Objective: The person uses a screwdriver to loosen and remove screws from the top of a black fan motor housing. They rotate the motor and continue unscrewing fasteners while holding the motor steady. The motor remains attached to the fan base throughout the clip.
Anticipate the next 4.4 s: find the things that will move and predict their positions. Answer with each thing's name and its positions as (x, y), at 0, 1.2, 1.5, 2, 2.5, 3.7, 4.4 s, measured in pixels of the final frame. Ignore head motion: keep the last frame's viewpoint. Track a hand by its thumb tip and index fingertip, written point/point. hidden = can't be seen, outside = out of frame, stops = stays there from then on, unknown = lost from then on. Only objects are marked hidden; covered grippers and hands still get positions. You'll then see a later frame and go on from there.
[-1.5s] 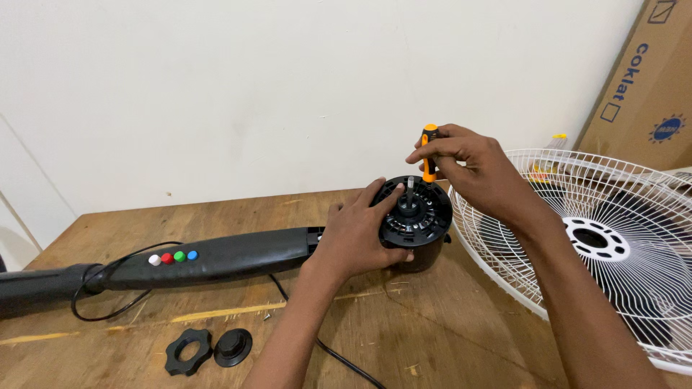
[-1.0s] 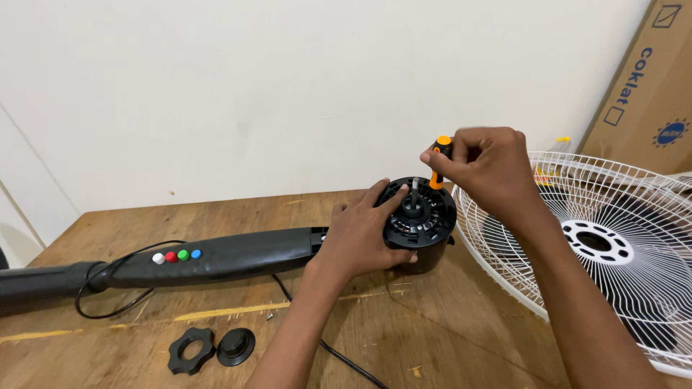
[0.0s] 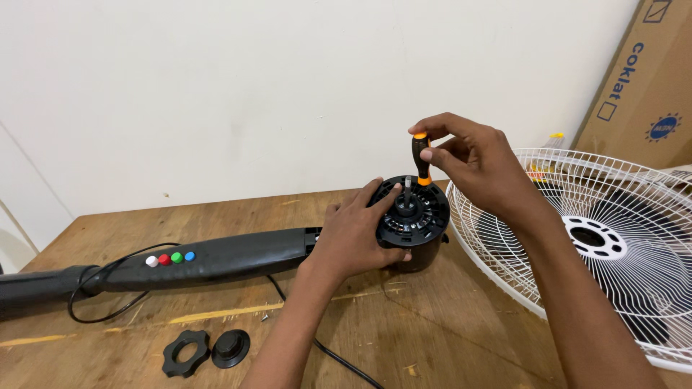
orange and black screwdriver: (422, 162) (440, 163) (435, 161) (426, 163) (424, 165) (427, 165) (428, 169)
right hand: (421, 155)/(413, 134) (430, 152)/(434, 143) (435, 153)/(432, 135) (428, 151)/(411, 134) (423, 156)/(409, 136) (430, 153)/(413, 136) (417, 161)/(412, 143)

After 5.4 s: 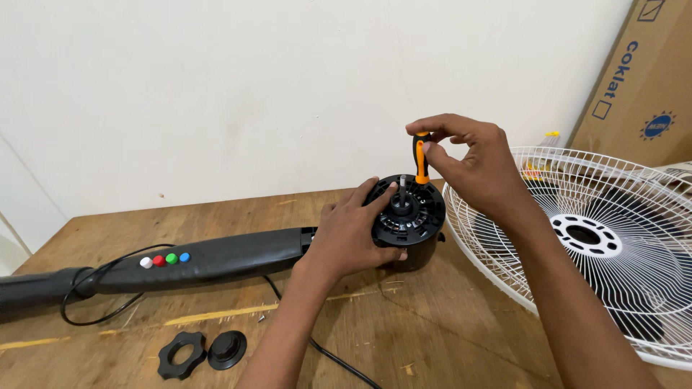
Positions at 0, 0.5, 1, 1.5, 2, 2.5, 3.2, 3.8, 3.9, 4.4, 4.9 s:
orange and black screwdriver: (421, 161) (425, 158) (422, 159) (443, 147) (452, 158) (486, 172) hidden hidden hidden hidden hidden
right hand: (423, 147)/(409, 132) (425, 144)/(407, 130) (420, 146)/(409, 126) (433, 136)/(439, 116) (447, 141)/(458, 129) (478, 125)/(459, 130) (423, 199)/(434, 197) (422, 199)/(434, 198) (422, 200)/(432, 200) (422, 198)/(438, 197) (428, 212)/(431, 184)

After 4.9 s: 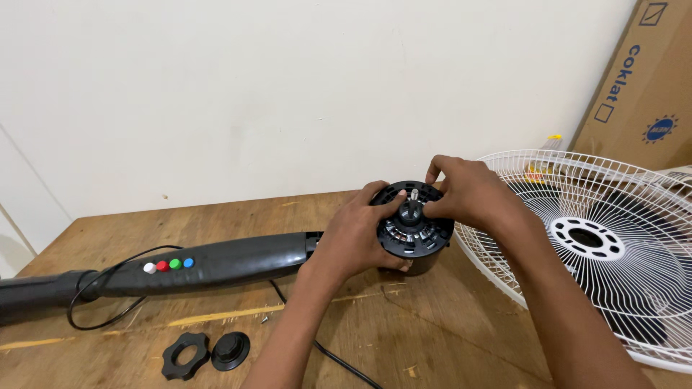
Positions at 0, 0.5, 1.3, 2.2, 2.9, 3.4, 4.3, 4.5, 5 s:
orange and black screwdriver: hidden hidden (443, 161) (432, 165) (429, 171) (429, 167) (436, 161) (447, 148) hidden
right hand: (431, 215)/(434, 188) (441, 201)/(443, 198) (429, 153)/(440, 133) (433, 161)/(420, 144) (422, 159)/(421, 146) (424, 156)/(419, 136) (435, 148)/(428, 130) (451, 137)/(439, 123) (437, 206)/(436, 203)

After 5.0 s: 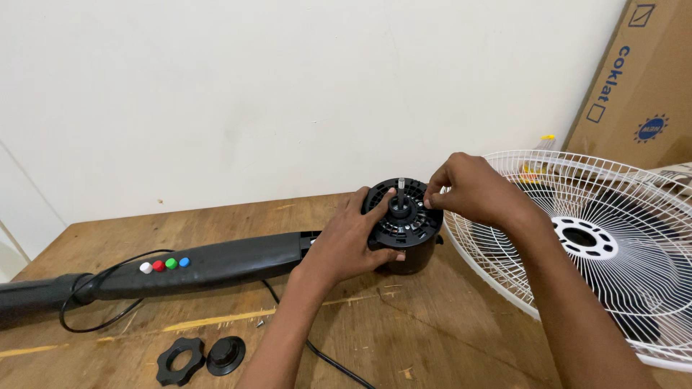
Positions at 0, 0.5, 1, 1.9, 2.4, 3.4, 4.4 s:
right hand: (430, 206)/(430, 203) (425, 203)/(431, 205) (422, 211)/(435, 210) (432, 214)/(445, 204) (429, 216)/(443, 213) (420, 212)/(439, 193) (425, 187)/(427, 181)

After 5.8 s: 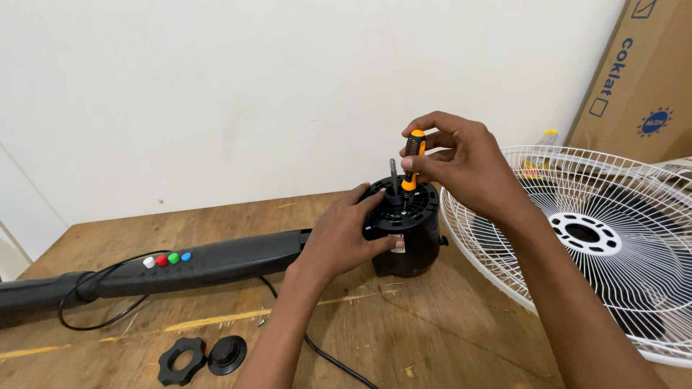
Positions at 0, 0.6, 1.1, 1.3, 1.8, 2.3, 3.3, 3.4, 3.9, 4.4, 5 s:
orange and black screwdriver: (413, 164) (415, 163) (414, 165) (410, 166) (398, 168) (396, 171) (399, 170) (400, 170) (403, 175) (414, 175) (418, 170)
right hand: (403, 162)/(404, 137) (406, 158)/(408, 136) (404, 162)/(406, 138) (402, 166)/(402, 140) (397, 169)/(379, 139) (385, 171)/(374, 138) (388, 170)/(381, 144) (393, 171)/(383, 147) (384, 139)/(395, 169) (410, 127)/(414, 161) (415, 126)/(398, 147)

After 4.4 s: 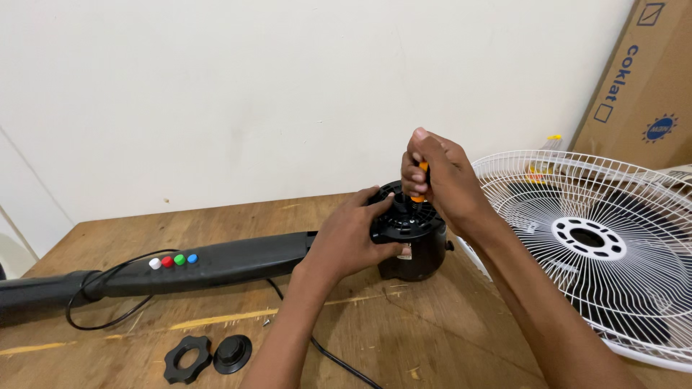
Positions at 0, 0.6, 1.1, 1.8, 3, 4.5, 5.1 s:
right hand: (417, 131)/(421, 164) (422, 130)/(405, 150) (432, 139)/(440, 160) (400, 169)/(402, 153) (396, 173)/(394, 146) (401, 177)/(398, 147) (408, 180)/(395, 159)

